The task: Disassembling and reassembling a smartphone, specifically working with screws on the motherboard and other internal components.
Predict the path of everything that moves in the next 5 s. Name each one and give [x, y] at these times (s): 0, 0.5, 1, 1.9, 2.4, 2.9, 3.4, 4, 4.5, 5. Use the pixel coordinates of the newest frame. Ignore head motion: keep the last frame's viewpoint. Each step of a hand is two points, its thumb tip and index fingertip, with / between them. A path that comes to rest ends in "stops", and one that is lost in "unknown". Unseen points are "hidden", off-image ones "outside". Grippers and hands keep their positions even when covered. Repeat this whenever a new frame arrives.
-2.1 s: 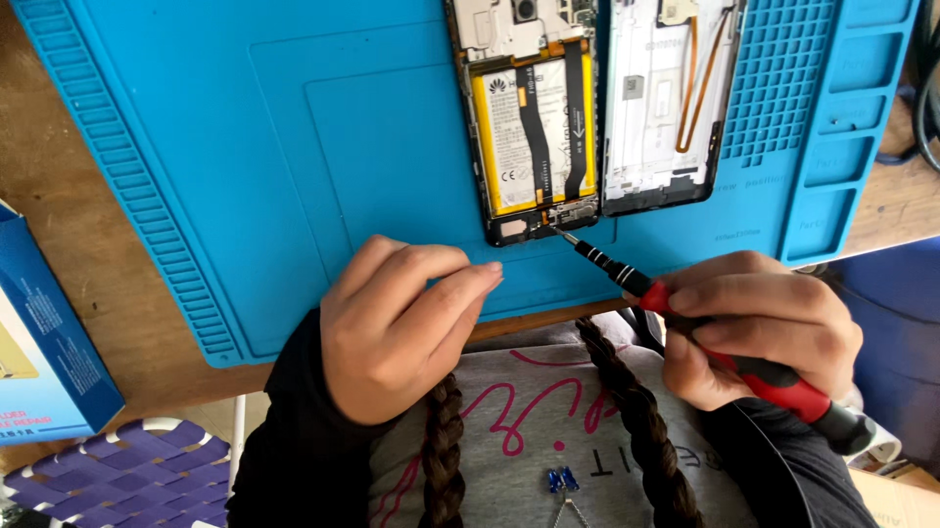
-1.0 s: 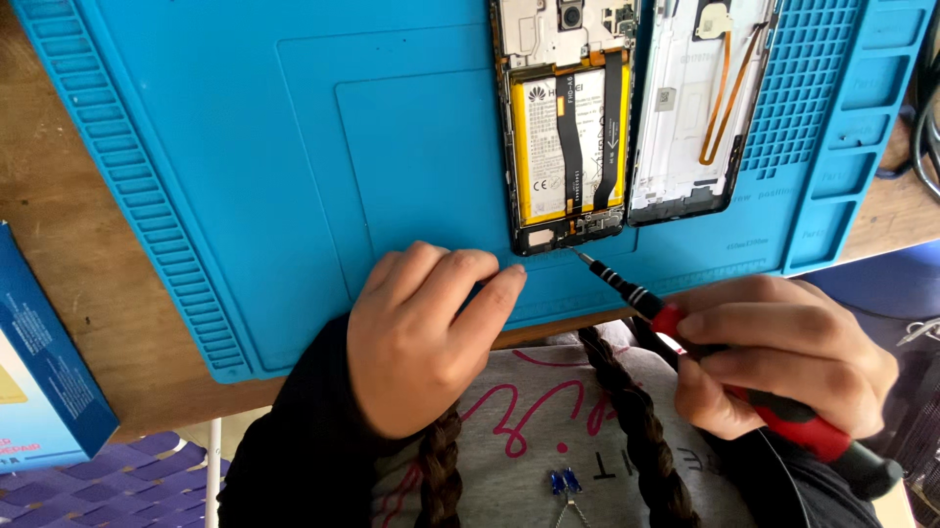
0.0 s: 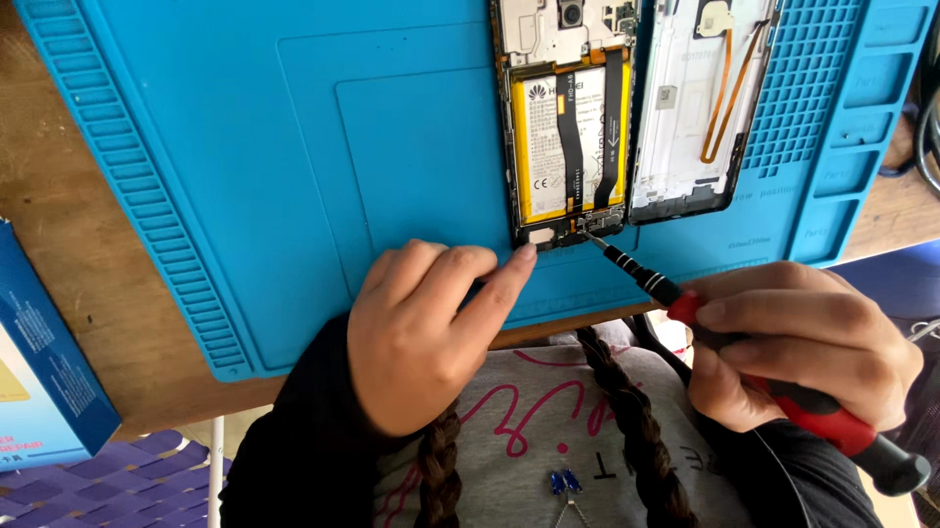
red and black precision screwdriver: [749, 356] [748, 360] [745, 366] [713, 366] [725, 362] [728, 360] [734, 364] [785, 263] [752, 210] [754, 212]
left hand: [500, 269]/[524, 251] [511, 268]/[521, 258] [517, 266]/[508, 274] [513, 269]/[509, 277] [516, 268]/[513, 276] stops
right hand: [692, 350]/[733, 353] [694, 362]/[732, 357] [693, 371]/[734, 359] [655, 374]/[679, 351] [671, 370]/[694, 346] [673, 375]/[696, 347] [674, 376]/[704, 349] [790, 254]/[816, 242] [750, 202]/[775, 182] [745, 201]/[775, 184]

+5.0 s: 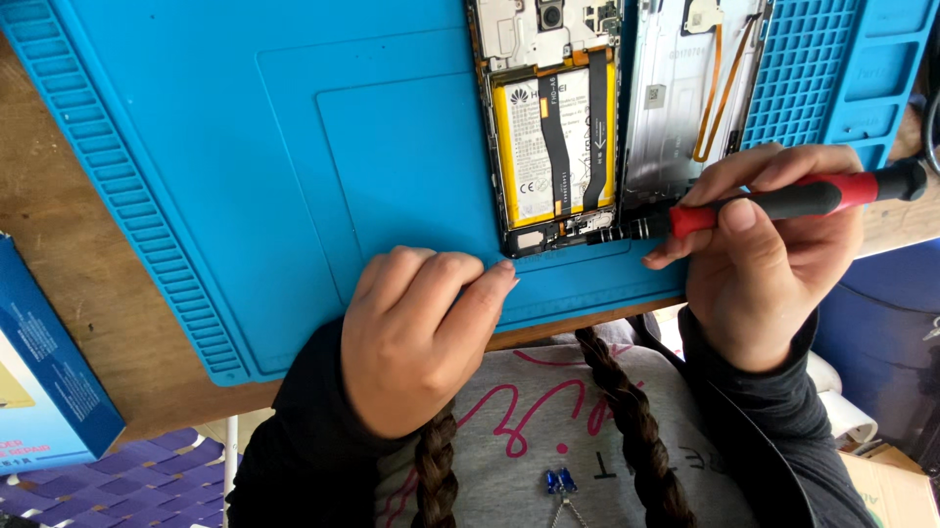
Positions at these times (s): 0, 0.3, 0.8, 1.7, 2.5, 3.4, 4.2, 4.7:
red and black precision screwdriver: [746, 210] [751, 217] [764, 289] hidden hidden hidden hidden hidden
left hand: [505, 274]/[504, 278] [506, 270]/[505, 277] [510, 275]/[507, 278] [785, 431]/[845, 446] [828, 457]/[862, 441] [800, 487]/[853, 467] [757, 460]/[817, 449] [792, 495]/[830, 461]
right hand: [736, 198]/[768, 181] [735, 206]/[775, 186] [716, 275]/[775, 271] [720, 332]/[693, 347] [710, 338]/[680, 321] [742, 419]/[676, 362] [744, 435]/[696, 358] [682, 363]/[702, 353]

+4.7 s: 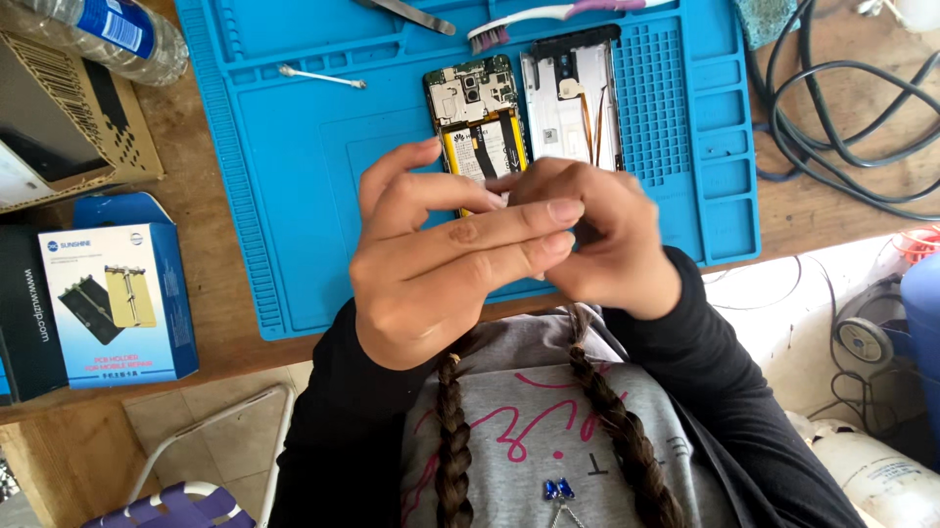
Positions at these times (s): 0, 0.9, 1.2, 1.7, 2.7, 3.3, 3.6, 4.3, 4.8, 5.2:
red and black precision screwdriver: hidden hidden hidden hidden hidden hidden hidden [587, 212] [853, 168] [892, 151]
left hand: [525, 236]/[563, 235] [525, 235]/[563, 231] [538, 228]/[565, 223] [528, 222]/[563, 223] [539, 222]/[581, 223] [569, 231]/[602, 228] [560, 222]/[591, 221] [516, 199]/[533, 170] [524, 279]/[515, 217] [616, 284]/[612, 252]
right hand: [514, 226]/[532, 226] [533, 219]/[540, 247] [534, 220]/[552, 217] [532, 208]/[532, 224] [550, 226]/[523, 228] [548, 229]/[524, 220] [536, 218]/[527, 222] [531, 220]/[523, 204] [874, 163]/[858, 167] [892, 144]/[901, 137]

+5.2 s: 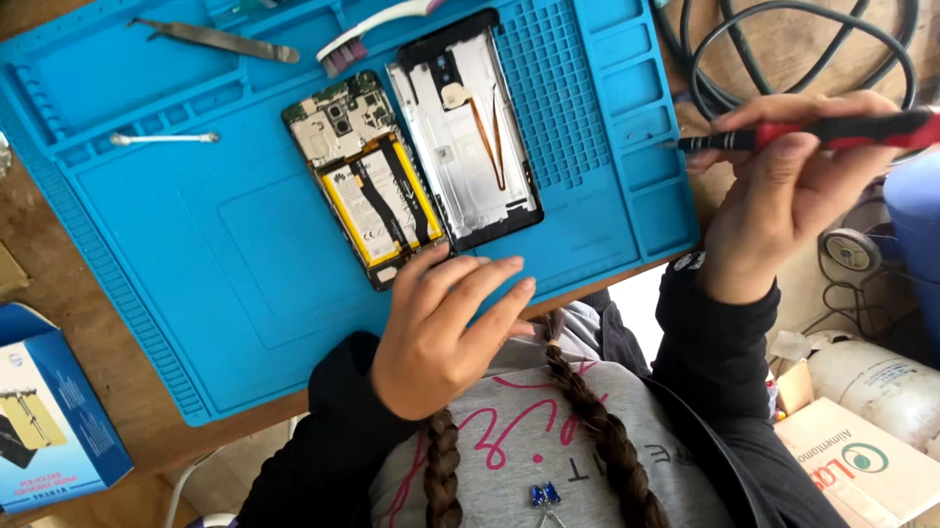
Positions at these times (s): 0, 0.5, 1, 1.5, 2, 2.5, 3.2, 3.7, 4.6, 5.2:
red and black precision screwdriver: [815, 135] [741, 143] [719, 141] [673, 143] [702, 191] [538, 326] [533, 332] [539, 303] [508, 293] [547, 305]
tiny metal screw: hidden hidden hidden hidden hidden hidden [462, 335] [464, 326] [447, 304] hidden
left hand: [539, 317]/[526, 286] [559, 325]/[538, 306] [555, 341]/[532, 323] [540, 354]/[523, 344] [524, 347]/[506, 333] [442, 342]/[456, 333] [440, 324]/[447, 328] [431, 314]/[448, 308] [426, 305]/[441, 299] [417, 304]/[430, 304]
right hand: [812, 131]/[826, 113] [693, 110]/[692, 126] [674, 121]/[680, 121] [648, 123]/[660, 137] [645, 170]/[657, 188] [489, 364]/[488, 336] [481, 352]/[485, 336] [485, 334]/[489, 308] [464, 313]/[465, 294] [536, 341]/[529, 287]

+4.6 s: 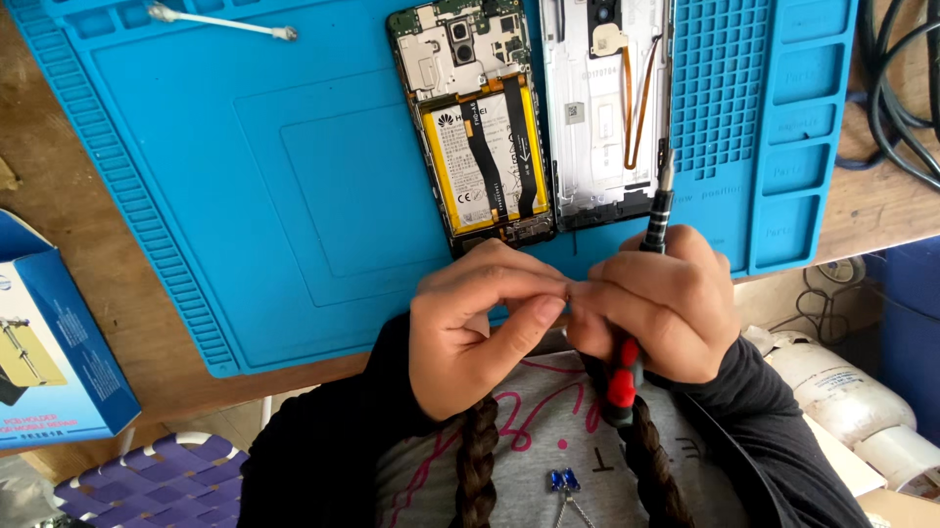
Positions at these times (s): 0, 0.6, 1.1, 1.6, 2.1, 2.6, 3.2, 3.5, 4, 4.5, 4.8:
red and black precision screwdriver: [640, 296] [703, 324] [691, 288] [666, 327] [640, 323] [650, 319] [660, 329] [625, 326] [590, 357] [587, 346] [586, 346]
tiny metal screw: [567, 298] hidden hidden hidden [485, 242] [491, 243] [500, 241] [480, 244] [463, 250] [470, 242] [471, 246]
left hand: [555, 299]/[566, 292] [540, 295]/[549, 295] [476, 246]/[507, 233] [477, 242]/[510, 233] [473, 240]/[502, 238] [480, 245]/[507, 235] [317, 302]/[334, 247] [268, 358]/[277, 322] [427, 508]/[443, 500] [464, 505]/[450, 481] [468, 503]/[452, 476]
right hand: [580, 309]/[581, 286] [690, 366]/[672, 295] [661, 319]/[697, 288] [662, 358]/[680, 320] [618, 343]/[643, 312] [644, 347]/[660, 310] [636, 344]/[655, 314] [577, 331]/[622, 312] [544, 347]/[574, 336] [548, 334]/[572, 331] [545, 335]/[571, 332]

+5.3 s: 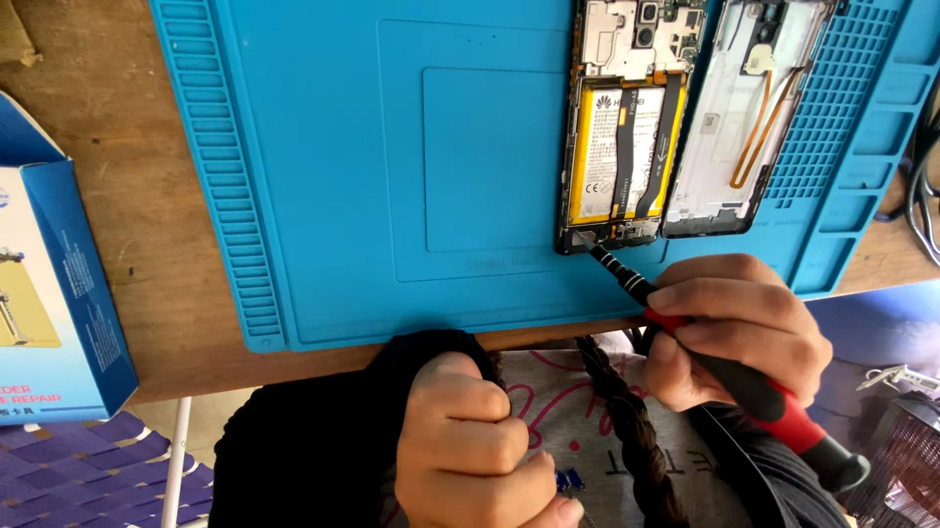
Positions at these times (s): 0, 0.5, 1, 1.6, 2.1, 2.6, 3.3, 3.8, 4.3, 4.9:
red and black precision screwdriver: [712, 356] [719, 345] [717, 341] [706, 277] hidden hidden hidden hidden hidden hidden
left hand: [575, 506]/[555, 489] [565, 509]/[561, 499] [559, 510]/[561, 499] [773, 429]/[859, 381] [838, 410]/[852, 395] [876, 374]/[856, 341] [895, 392]/[861, 346] [885, 397]/[854, 349] [878, 400]/[858, 357] [859, 385]/[829, 345]
right hand: [661, 339]/[693, 335] [662, 327]/[697, 320] [660, 321]/[698, 312] [626, 268]/[660, 276] [723, 325]/[690, 257] [680, 296]/[708, 253] [707, 256]/[706, 279] [669, 259]/[700, 280] [703, 276]/[707, 272] [681, 301]/[719, 251]

